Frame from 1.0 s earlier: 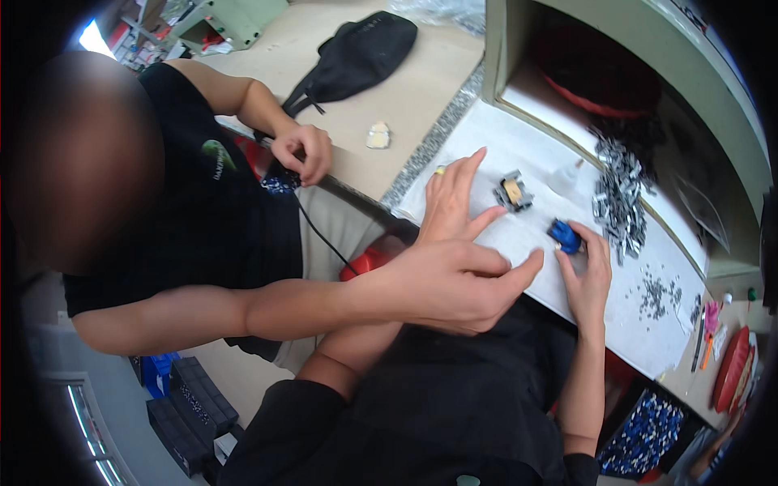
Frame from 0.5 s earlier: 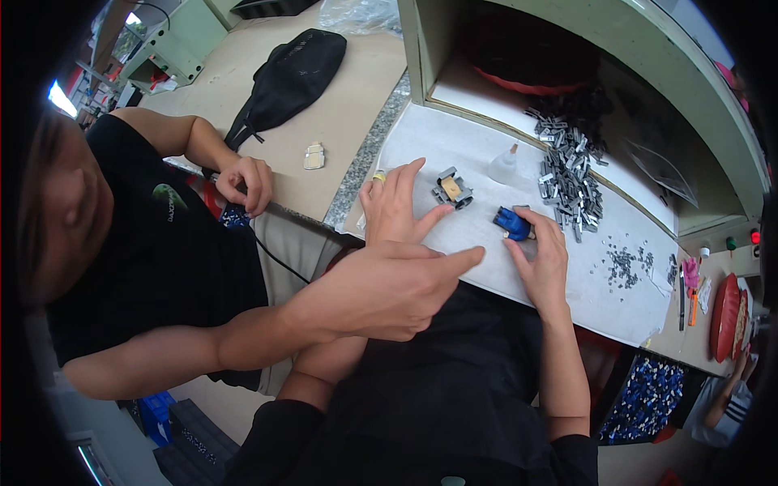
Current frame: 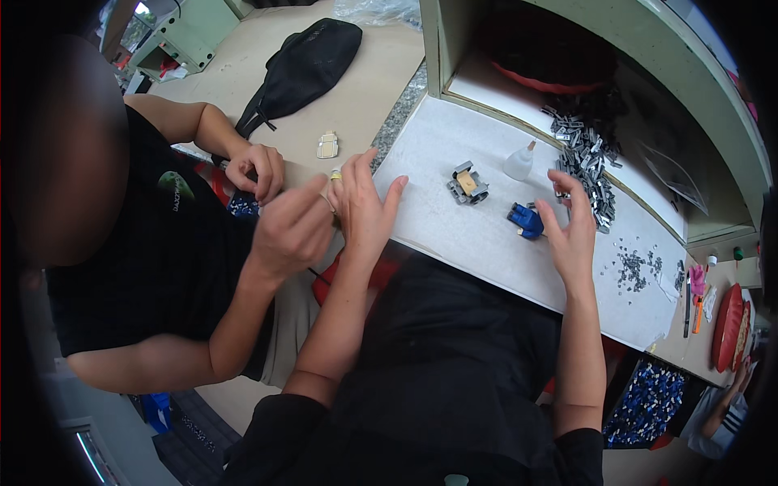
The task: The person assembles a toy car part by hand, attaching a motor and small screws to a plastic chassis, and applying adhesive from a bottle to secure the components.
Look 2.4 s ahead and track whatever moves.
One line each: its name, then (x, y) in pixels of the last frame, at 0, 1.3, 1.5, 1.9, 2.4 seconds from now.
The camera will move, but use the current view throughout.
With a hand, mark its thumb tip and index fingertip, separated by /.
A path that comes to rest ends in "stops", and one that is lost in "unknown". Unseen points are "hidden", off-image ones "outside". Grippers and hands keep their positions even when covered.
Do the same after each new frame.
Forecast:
small translucent glue bottle: (519, 163) (576, 179) (583, 183) (588, 192) (591, 193)
left hand: (407, 186)/(370, 152) (414, 216)/(450, 201) (434, 218)/(459, 196) (428, 222)/(438, 208) (429, 220)/(439, 208)
right hand: (539, 205)/(552, 177) (577, 188)/(574, 170) (587, 191)/(583, 173) (597, 203)/(589, 187) (596, 201)/(588, 184)

